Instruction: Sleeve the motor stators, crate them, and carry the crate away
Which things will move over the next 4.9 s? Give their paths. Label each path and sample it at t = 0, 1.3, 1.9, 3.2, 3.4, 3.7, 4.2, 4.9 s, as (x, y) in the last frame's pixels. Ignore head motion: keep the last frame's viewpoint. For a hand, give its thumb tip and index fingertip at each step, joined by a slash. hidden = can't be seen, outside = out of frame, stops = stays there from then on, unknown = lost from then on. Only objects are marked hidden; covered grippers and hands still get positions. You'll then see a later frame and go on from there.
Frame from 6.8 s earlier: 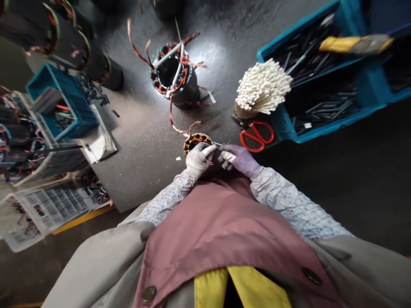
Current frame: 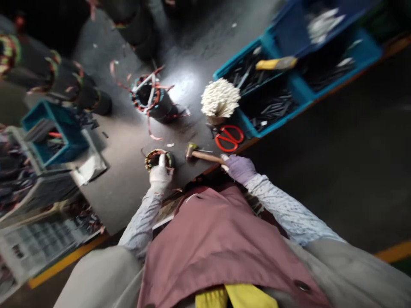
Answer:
left hand: (172, 169)/(160, 155) (170, 175)/(161, 161) (175, 171)/(178, 160) (177, 170)/(180, 160) stops
right hand: (226, 167)/(224, 157) (237, 170)/(238, 173) (175, 156)/(180, 163) (177, 157)/(186, 157) (177, 158)/(185, 156) (175, 160)/(182, 156) (177, 158)/(186, 157) (176, 159)/(186, 164)

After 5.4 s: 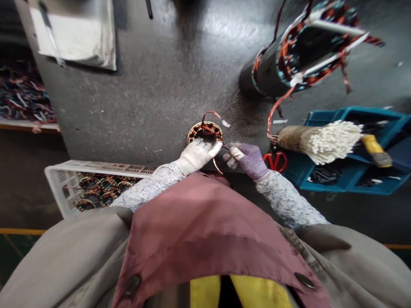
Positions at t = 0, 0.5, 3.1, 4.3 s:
small copper-wound motor stator: (205, 138) (206, 137) (225, 161) (207, 139)
orange lighter: hidden hidden (239, 209) (227, 153)
short black sleeve: (227, 147) (228, 144) (238, 155) (230, 144)
left hand: (209, 150)/(219, 144) (209, 150)/(218, 143) (238, 190)/(235, 191) (209, 156)/(213, 146)
right hand: (230, 146)/(227, 150) (222, 150)/(222, 142) (228, 211)/(225, 200) (236, 142)/(223, 154)

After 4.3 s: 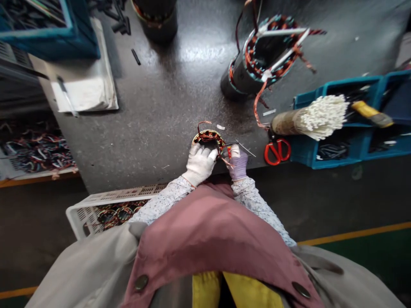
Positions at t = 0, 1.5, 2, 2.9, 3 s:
right hand: (235, 141)/(227, 155) (237, 141)/(230, 154) (234, 147)/(245, 151) (233, 149)/(241, 149) (232, 148)/(241, 149)

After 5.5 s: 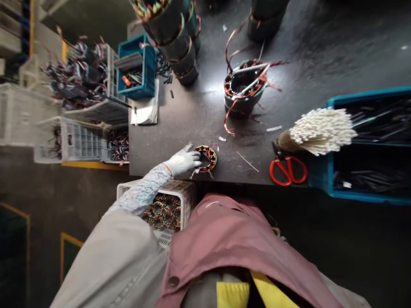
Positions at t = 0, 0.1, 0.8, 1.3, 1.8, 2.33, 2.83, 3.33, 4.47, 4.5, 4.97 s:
small copper-wound motor stator: (205, 158) (203, 161) (192, 159) (192, 158) (194, 158) (191, 158) (193, 154) (211, 155) stops
yellow-handled screwdriver: hidden hidden (222, 180) (221, 175) (222, 174) (219, 170) (242, 156) (250, 149) (246, 152) (239, 151) (246, 151)
left hand: (195, 166)/(202, 168) (195, 167)/(202, 163) (196, 173)/(197, 164) (194, 170)/(197, 163) (194, 168)/(198, 164) (193, 172)/(196, 162) (204, 163)/(202, 160) (210, 167)/(214, 157) (196, 151)/(197, 149) (198, 153)/(200, 148) (205, 153)/(208, 144)

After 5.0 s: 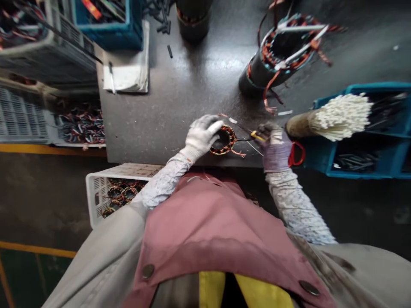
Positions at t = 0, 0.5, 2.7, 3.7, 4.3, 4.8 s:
short white sleeve: hidden hidden (278, 160) (227, 160) stops
left hand: (213, 136)/(217, 126) (222, 135)/(226, 133) (220, 158)/(225, 147) unknown
right hand: (268, 131)/(257, 124) (234, 112)/(222, 119) (291, 176)/(284, 172) (226, 164)/(222, 160) stops

